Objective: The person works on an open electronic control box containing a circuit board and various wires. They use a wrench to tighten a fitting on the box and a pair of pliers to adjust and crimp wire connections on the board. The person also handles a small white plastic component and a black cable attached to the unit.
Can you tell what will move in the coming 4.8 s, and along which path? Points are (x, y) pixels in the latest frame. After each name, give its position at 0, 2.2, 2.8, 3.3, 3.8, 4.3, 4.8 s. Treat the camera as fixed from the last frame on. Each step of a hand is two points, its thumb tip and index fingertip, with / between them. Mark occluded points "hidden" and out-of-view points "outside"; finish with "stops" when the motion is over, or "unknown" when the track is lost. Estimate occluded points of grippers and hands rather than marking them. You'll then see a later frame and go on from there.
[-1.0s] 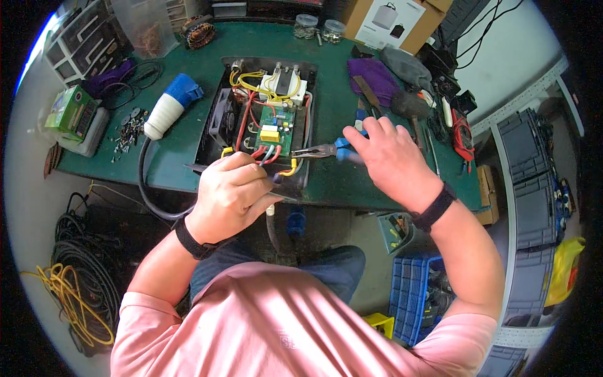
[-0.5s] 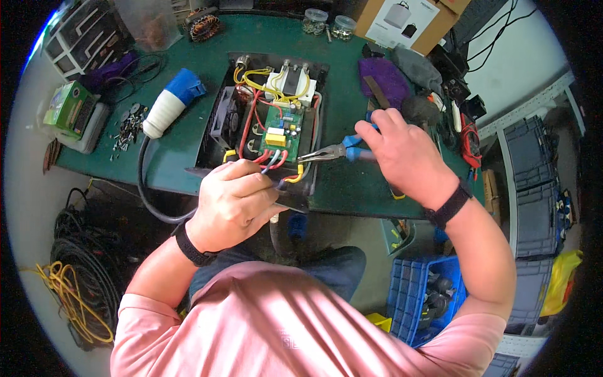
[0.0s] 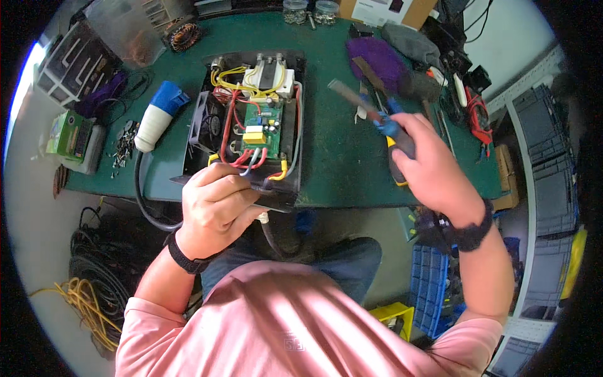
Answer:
blue-handled needle-nose pliers: (371, 112) (330, 144) (330, 144) (332, 136) (333, 146) (337, 144) (327, 129)
left hand: (263, 211)/(256, 195) (231, 181)/(227, 175) (234, 181)/(227, 178) (236, 180)/(227, 185) (237, 185)/(225, 189) stops
right hand: (397, 155)/(394, 130) (364, 137)/(355, 116) (363, 136)/(355, 121) (357, 123)/(349, 115) (365, 138)/(351, 117) (367, 137)/(353, 120) (346, 112)/(335, 103)

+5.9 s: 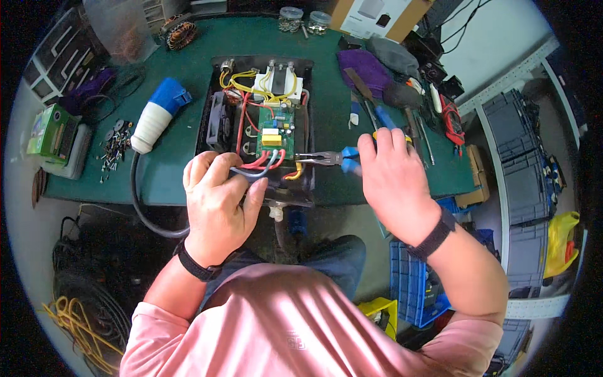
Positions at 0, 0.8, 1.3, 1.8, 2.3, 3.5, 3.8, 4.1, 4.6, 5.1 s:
blue-handled needle-nose pliers: (340, 158) (342, 167) (341, 166) (377, 130) (339, 91) (344, 101) stops
left hand: (258, 184)/(242, 187) (266, 193)/(247, 192) (261, 193)/(252, 186) (208, 200)/(202, 170) (173, 231)/(164, 215) (206, 225)/(196, 207) (210, 227)/(200, 208) stops
right hand: (369, 160)/(373, 150) (369, 178)/(373, 170) (369, 176)/(372, 168) (385, 147)/(397, 136) (341, 101)/(357, 90) (369, 178)/(371, 174) stops

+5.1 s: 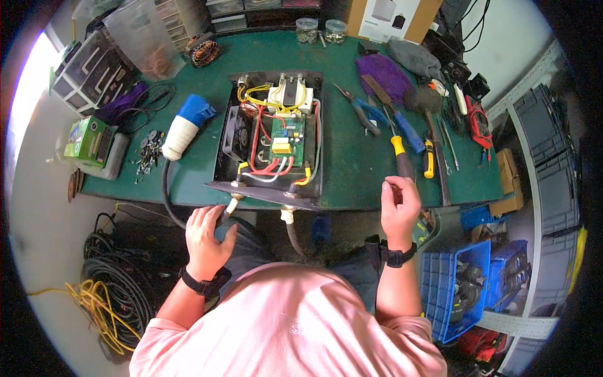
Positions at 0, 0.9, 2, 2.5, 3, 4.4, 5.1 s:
left hand: (231, 228)/(222, 207) (198, 221)/(191, 207) (192, 232)/(187, 220) (185, 236)/(178, 223) (181, 235)/(174, 224) (177, 238)/(170, 227) (308, 212)/(313, 193)
right hand: (385, 184)/(387, 181) (427, 126)/(426, 119) (400, 104)/(402, 105) (396, 98)/(398, 99) (397, 98)/(398, 99) (401, 102)/(398, 99) (342, 198)/(336, 194)

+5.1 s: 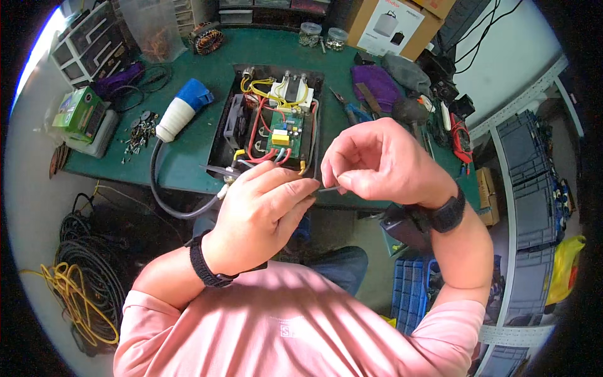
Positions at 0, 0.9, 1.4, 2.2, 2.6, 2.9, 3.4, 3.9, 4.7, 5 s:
small metal screw: (331, 188) (316, 152) (311, 158) hidden hidden hidden hidden hidden hidden hidden
left hand: (307, 200)/(314, 182) (213, 173)/(209, 156) (219, 178)/(216, 160) (224, 182)/(218, 165) (224, 182)/(220, 163) (226, 182)/(219, 165) (211, 179)/(211, 161) (181, 180)/(179, 163) (184, 194)/(175, 177) (182, 192)/(174, 178)
right hand: (343, 187)/(338, 183) (320, 160)/(321, 159) (314, 161)/(318, 165) (308, 160)/(312, 173) (314, 158)/(318, 157) (312, 160)/(317, 160) (302, 161)/(308, 162) (327, 173)/(331, 172) (422, 151)/(422, 150) (419, 148)/(420, 148)

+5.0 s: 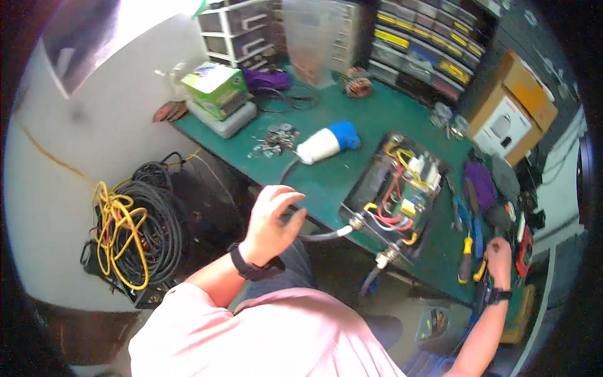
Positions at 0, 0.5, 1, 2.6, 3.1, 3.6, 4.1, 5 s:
left hand: (297, 211)/(297, 196) (277, 204)/(279, 192) (272, 209)/(274, 196) (270, 207)/(272, 196) (270, 210)/(273, 198) (270, 212)/(272, 198) (262, 196)/(259, 184) (259, 158)/(258, 147)
right hand: (489, 243)/(490, 243) (490, 237)/(489, 236) (486, 228)/(486, 227) (486, 222)/(485, 222) stops

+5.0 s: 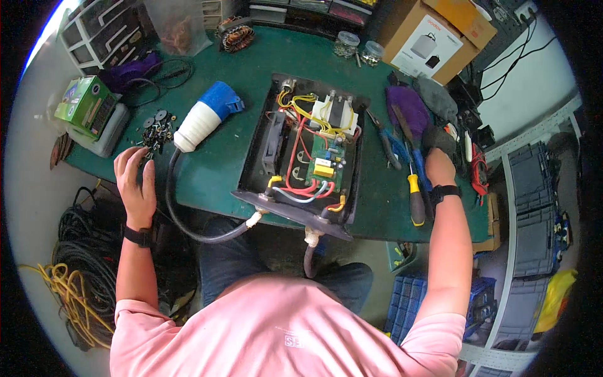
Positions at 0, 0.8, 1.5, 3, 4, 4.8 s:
left hand: (149, 162)/(145, 149) (156, 150)/(147, 136) (156, 148)/(145, 134) (147, 141)/(139, 129) (147, 141)/(138, 129) (132, 137)/(124, 128)
right hand: (433, 155)/(432, 157) (437, 157)/(436, 157) (438, 156)/(440, 157) (429, 149)/(425, 150) (461, 189)/(460, 190) (464, 209)/(465, 209)

